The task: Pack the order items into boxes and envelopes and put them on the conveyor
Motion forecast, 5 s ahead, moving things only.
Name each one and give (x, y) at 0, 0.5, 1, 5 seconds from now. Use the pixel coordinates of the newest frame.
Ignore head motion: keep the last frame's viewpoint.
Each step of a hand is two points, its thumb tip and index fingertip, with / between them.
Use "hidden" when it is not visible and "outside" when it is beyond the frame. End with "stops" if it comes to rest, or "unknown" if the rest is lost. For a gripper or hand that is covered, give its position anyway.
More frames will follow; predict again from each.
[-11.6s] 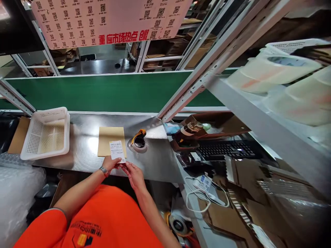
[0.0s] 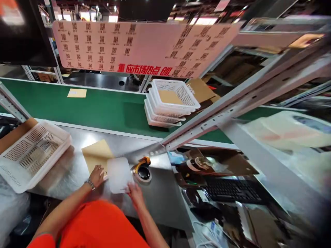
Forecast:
yellow padded envelope: (98, 157) (102, 159) (105, 162) (110, 162)
left hand: (102, 174)/(105, 170) (105, 175)/(105, 170) (107, 179)/(110, 176) (51, 147)/(52, 148)

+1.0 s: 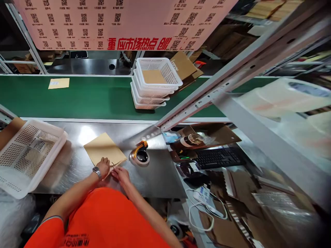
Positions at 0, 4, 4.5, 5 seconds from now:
left hand: (109, 168)/(110, 165) (46, 148)/(47, 148) (67, 160)/(67, 153) (71, 156)/(75, 154)
right hand: (112, 167)/(114, 169) (114, 165)/(115, 163) (107, 163)/(107, 162) (99, 157)/(99, 155)

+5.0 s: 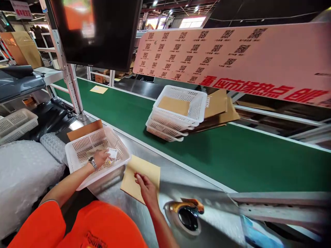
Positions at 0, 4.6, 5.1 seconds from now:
yellow padded envelope: (141, 179) (155, 188) (155, 188)
white shipping label: (112, 153) (139, 155) (128, 146)
white plastic basket: (98, 156) (120, 147) (104, 146)
stack of white baskets: (177, 112) hidden (74, 112)
flat brown cardboard piece: (85, 130) (108, 124) (85, 132)
flattened printed cardboard boxes: (220, 108) hidden (75, 91)
right hand: (136, 174)/(133, 173) (143, 155)/(144, 156) (131, 149)/(130, 151)

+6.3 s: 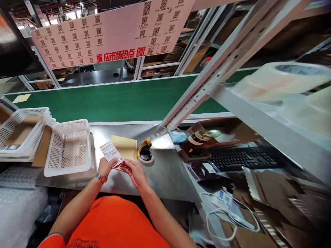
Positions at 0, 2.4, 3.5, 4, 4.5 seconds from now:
yellow padded envelope: (124, 150) (124, 150) (121, 154) (122, 153) (124, 116)
white shipping label: (112, 154) (143, 175) (120, 165) (123, 159) (125, 120)
left hand: (119, 157)/(116, 157) (140, 184)/(144, 186) (101, 175)/(101, 179) (96, 177)/(96, 179) (73, 179)/(75, 179)
right hand: (124, 159)/(122, 161) (142, 183)/(139, 182) (119, 161)/(118, 158) (116, 170)/(116, 166) (121, 134)/(121, 134)

